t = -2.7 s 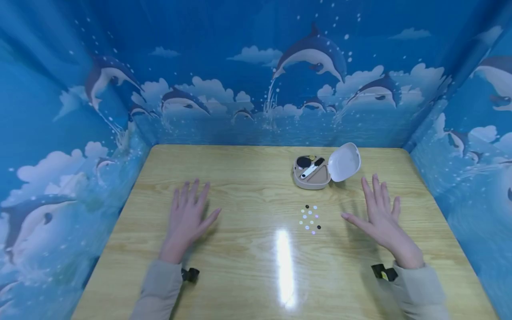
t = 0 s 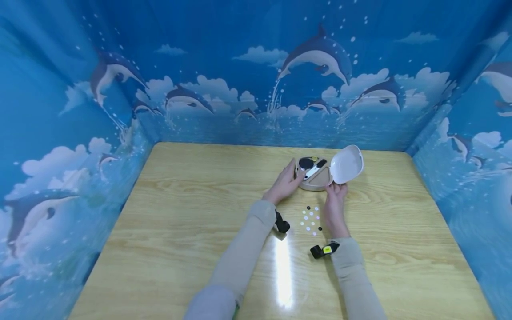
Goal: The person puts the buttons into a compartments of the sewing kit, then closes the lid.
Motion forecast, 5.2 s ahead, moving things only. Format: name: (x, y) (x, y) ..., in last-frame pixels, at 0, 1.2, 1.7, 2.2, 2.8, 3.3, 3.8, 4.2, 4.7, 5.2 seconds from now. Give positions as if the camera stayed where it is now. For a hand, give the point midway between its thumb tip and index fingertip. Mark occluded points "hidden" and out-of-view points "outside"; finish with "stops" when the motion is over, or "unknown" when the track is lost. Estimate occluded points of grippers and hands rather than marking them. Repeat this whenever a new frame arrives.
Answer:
beige sewing kit with white lid: (320, 173) (319, 174) (313, 173) (308, 173) (301, 174) (294, 176) (287, 177) (283, 180) (279, 182) (277, 187)
left hand: (299, 165) (296, 166) (290, 167) (285, 169) (280, 172) (275, 175) (269, 178) (265, 182) (263, 188) (262, 195)
right hand: (334, 181) (328, 179) (324, 177) (318, 176) (309, 174) (305, 174) (297, 175) (294, 177) (290, 181) (287, 184)

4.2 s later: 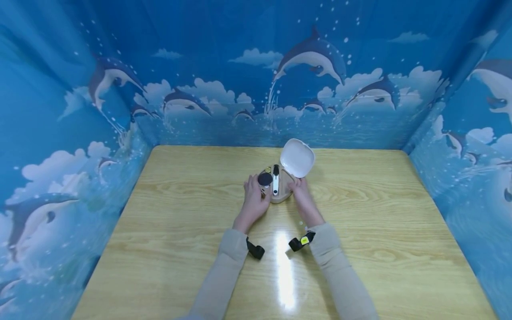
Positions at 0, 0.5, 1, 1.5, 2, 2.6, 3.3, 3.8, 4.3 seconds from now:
beige sewing kit with white lid: (281, 180) (277, 182) (275, 187) (272, 193) (271, 199) (270, 206) stops
left hand: (263, 182) (261, 188) (260, 195) (260, 202) (261, 211) (260, 219) (260, 214) (262, 212) unknown
right hand: (292, 176) (288, 181) (285, 184) (284, 187) (282, 192) (281, 197) (284, 194) (304, 188) (326, 187)

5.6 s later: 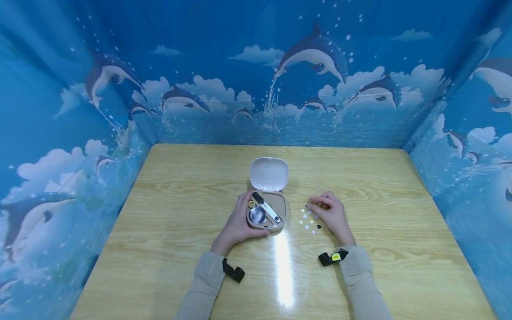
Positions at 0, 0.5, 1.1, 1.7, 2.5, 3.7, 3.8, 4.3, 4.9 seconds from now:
black button: (306, 206) (306, 206) (306, 206) (307, 205) (307, 205) (291, 193) (288, 193) (276, 193) (270, 197)
right hand: (309, 203) (307, 206) (307, 206) (308, 206) (308, 205) (292, 194) (289, 194) (276, 195) (270, 198)

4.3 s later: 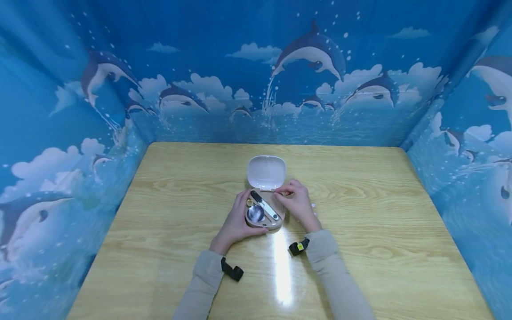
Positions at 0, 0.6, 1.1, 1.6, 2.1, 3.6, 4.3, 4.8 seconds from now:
right hand: (274, 194) (268, 196) (268, 196) (276, 189) (292, 187) (312, 204) stops

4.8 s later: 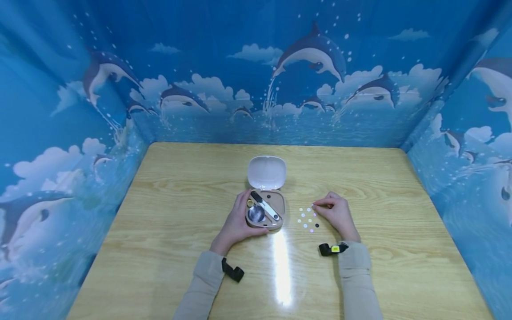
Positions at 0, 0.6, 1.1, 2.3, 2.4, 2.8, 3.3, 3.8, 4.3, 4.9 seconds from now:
white button: (313, 205) (312, 201) (309, 197) (279, 192) (278, 192) (274, 195) stops
right hand: (313, 207) (313, 203) (310, 198) (280, 193) (278, 194) (274, 197) (273, 197) (273, 197) (282, 191) (296, 193)

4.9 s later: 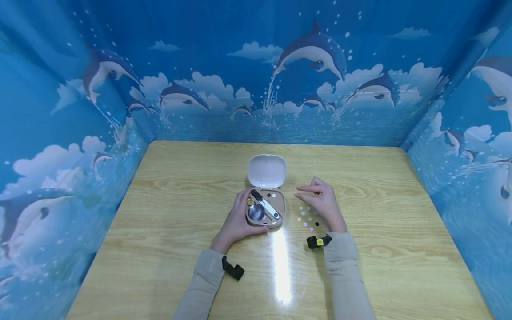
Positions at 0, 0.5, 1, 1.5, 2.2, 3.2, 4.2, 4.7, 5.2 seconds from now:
white button: (309, 208) (309, 208) (309, 208) (309, 208) (308, 208) (308, 205) (306, 198) (295, 194) (283, 193)
right hand: (297, 192) (304, 198) (308, 205) (309, 208) (309, 208) (309, 207) (306, 200) (297, 194) (283, 194)

